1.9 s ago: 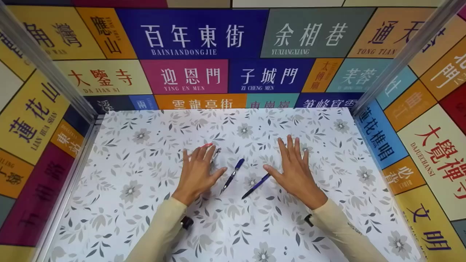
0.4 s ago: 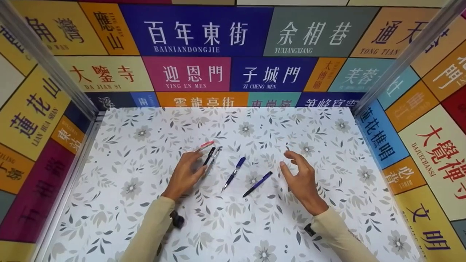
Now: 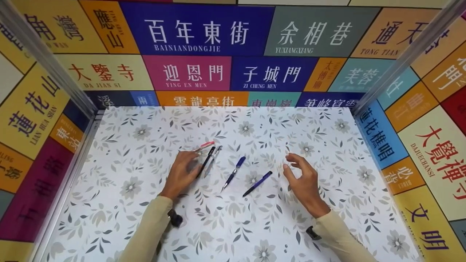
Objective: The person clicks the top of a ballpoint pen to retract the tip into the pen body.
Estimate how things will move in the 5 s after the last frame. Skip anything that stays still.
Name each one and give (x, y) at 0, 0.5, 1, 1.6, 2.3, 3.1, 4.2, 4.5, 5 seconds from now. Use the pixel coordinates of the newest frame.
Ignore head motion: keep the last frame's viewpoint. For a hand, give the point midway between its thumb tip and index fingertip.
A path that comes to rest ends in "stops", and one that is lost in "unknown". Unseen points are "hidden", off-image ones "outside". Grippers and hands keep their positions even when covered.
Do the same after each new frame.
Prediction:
red and clear pen: (199, 148) (199, 148) (199, 148) (197, 148) (198, 148) (205, 152) (224, 158) (226, 160) (231, 163)
left hand: (205, 156) (196, 153) (197, 152) (197, 151) (198, 152) (205, 155) (222, 160) (224, 161) (230, 163)
right hand: (290, 157) (291, 159) (291, 160) (291, 161) (292, 160) (294, 160) (285, 158) (280, 157) (277, 157)

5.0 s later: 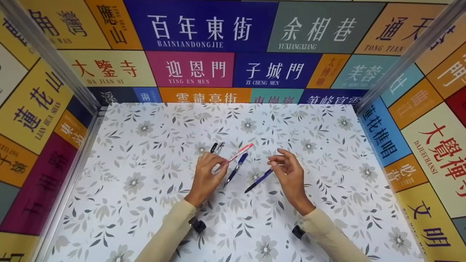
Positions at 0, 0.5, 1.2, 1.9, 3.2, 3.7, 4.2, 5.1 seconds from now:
red and clear pen: (234, 157) (238, 159) (247, 160) (252, 162) stops
left hand: (232, 159) (237, 161) (245, 162) (249, 164) (253, 169) stops
right hand: (279, 154) (276, 152) (271, 152) stops

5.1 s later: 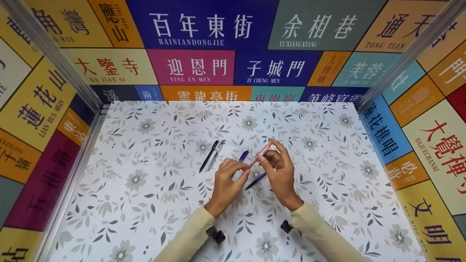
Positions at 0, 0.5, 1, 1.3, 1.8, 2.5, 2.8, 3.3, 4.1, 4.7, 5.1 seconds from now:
red and clear pen: (256, 159) (243, 162) (229, 165) (219, 165) (208, 166) (197, 163) (192, 162) (185, 162) stops
left hand: (255, 164) (244, 165) (232, 166) (223, 167) (212, 168) (200, 167) (193, 166) (188, 164) (183, 165) (184, 166) (187, 164)
right hand: (271, 146) (276, 147) (280, 149) (282, 151) (284, 151) (287, 152) (288, 152) (289, 155) (296, 158) (300, 159) (300, 160)

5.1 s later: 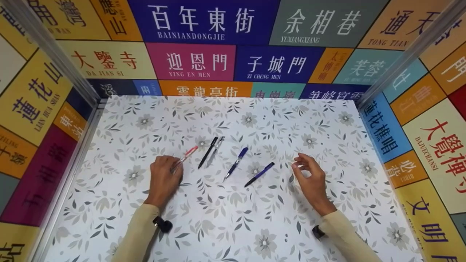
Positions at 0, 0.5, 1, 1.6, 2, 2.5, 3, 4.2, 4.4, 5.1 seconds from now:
black pen: (208, 153) (208, 153) (208, 153) (208, 153) (208, 152) (208, 152) (209, 150) (231, 158) (236, 160) (250, 168)
left hand: (186, 160) (195, 159) (204, 156) (211, 153) (210, 153) (208, 154) (209, 153) (231, 161) (236, 163) (250, 170)
right hand: (299, 157) (299, 158) (299, 159) (300, 159) (298, 159) (299, 158) (298, 157) (287, 158) (286, 158) (277, 159)

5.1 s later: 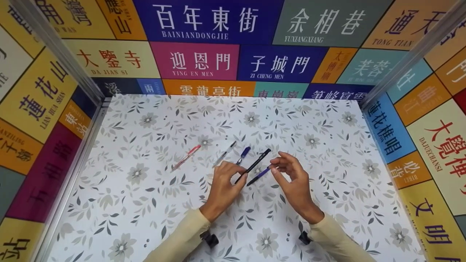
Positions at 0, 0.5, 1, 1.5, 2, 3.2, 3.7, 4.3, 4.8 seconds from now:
black pen: (253, 167) (258, 168) (261, 166) (263, 168) (264, 168) (264, 169) (265, 167) (259, 167) (242, 164)
left hand: (252, 169) (258, 172) (261, 173) (263, 175) (263, 175) (264, 176) (264, 175) (260, 172) (243, 168)

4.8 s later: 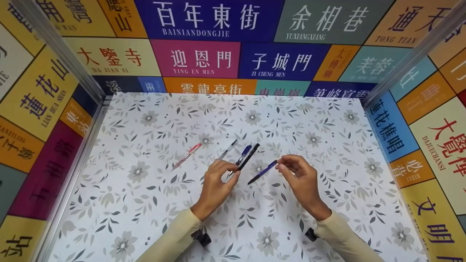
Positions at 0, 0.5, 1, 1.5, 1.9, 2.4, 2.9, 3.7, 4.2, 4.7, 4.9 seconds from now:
black pen: (243, 163) (231, 161) (222, 161) (216, 161) (210, 161) (204, 161) (202, 162) (202, 163) (212, 154) stops
left hand: (244, 167) (232, 165) (224, 164) (217, 164) (211, 164) (206, 163) (203, 164) (205, 163) (215, 160) (223, 158) (224, 159)
right hand: (286, 160) (289, 161) (290, 163) (292, 163) (296, 162) (296, 162) (297, 161) (305, 162) (306, 162) (303, 162) (301, 162)

